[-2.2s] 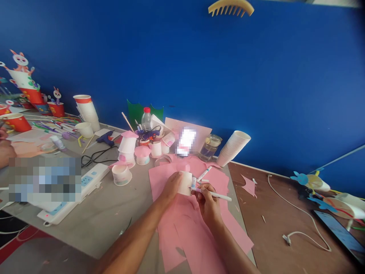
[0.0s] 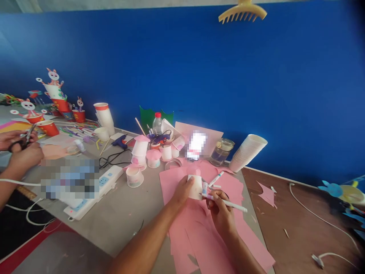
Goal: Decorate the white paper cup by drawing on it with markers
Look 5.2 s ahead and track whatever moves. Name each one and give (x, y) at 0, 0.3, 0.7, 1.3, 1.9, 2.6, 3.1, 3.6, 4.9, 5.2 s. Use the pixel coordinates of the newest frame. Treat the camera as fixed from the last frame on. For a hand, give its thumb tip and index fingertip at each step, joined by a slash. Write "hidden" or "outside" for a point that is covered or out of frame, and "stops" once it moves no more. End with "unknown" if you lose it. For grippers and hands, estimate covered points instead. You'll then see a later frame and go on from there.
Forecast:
white marker pen: (224, 202) (223, 201) (222, 198) (220, 196) (219, 196) (219, 196) (218, 197) (223, 196) stops

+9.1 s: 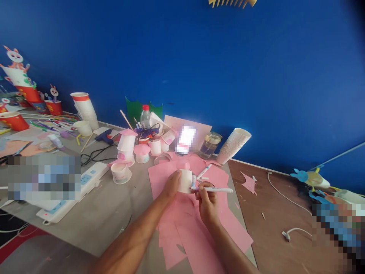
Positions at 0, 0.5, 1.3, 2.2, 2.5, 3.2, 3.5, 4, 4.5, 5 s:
right hand: (201, 185)/(199, 189) (200, 185)/(197, 189) (199, 185)/(198, 187) (198, 186)/(196, 189) (198, 186)/(196, 188) (200, 184)/(200, 187) (200, 184)/(199, 186) (199, 185)/(197, 187) (198, 185)/(198, 188) (193, 189)/(194, 194)

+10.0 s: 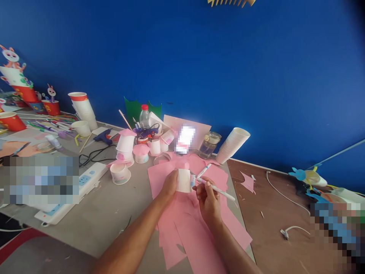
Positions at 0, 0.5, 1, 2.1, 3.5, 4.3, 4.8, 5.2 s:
white marker pen: (216, 189) (205, 199) (200, 204) (210, 196) (212, 194) stops
left hand: (179, 167)/(185, 177) (177, 166)/(183, 177) (182, 170)/(189, 173) (187, 171)/(189, 174) stops
right hand: (207, 181)/(202, 180) (196, 189)/(199, 180) (191, 194)/(193, 184) (199, 188)/(193, 194) (201, 185)/(197, 192) (202, 184)/(201, 191) (201, 184)/(199, 190) (200, 187)/(200, 194)

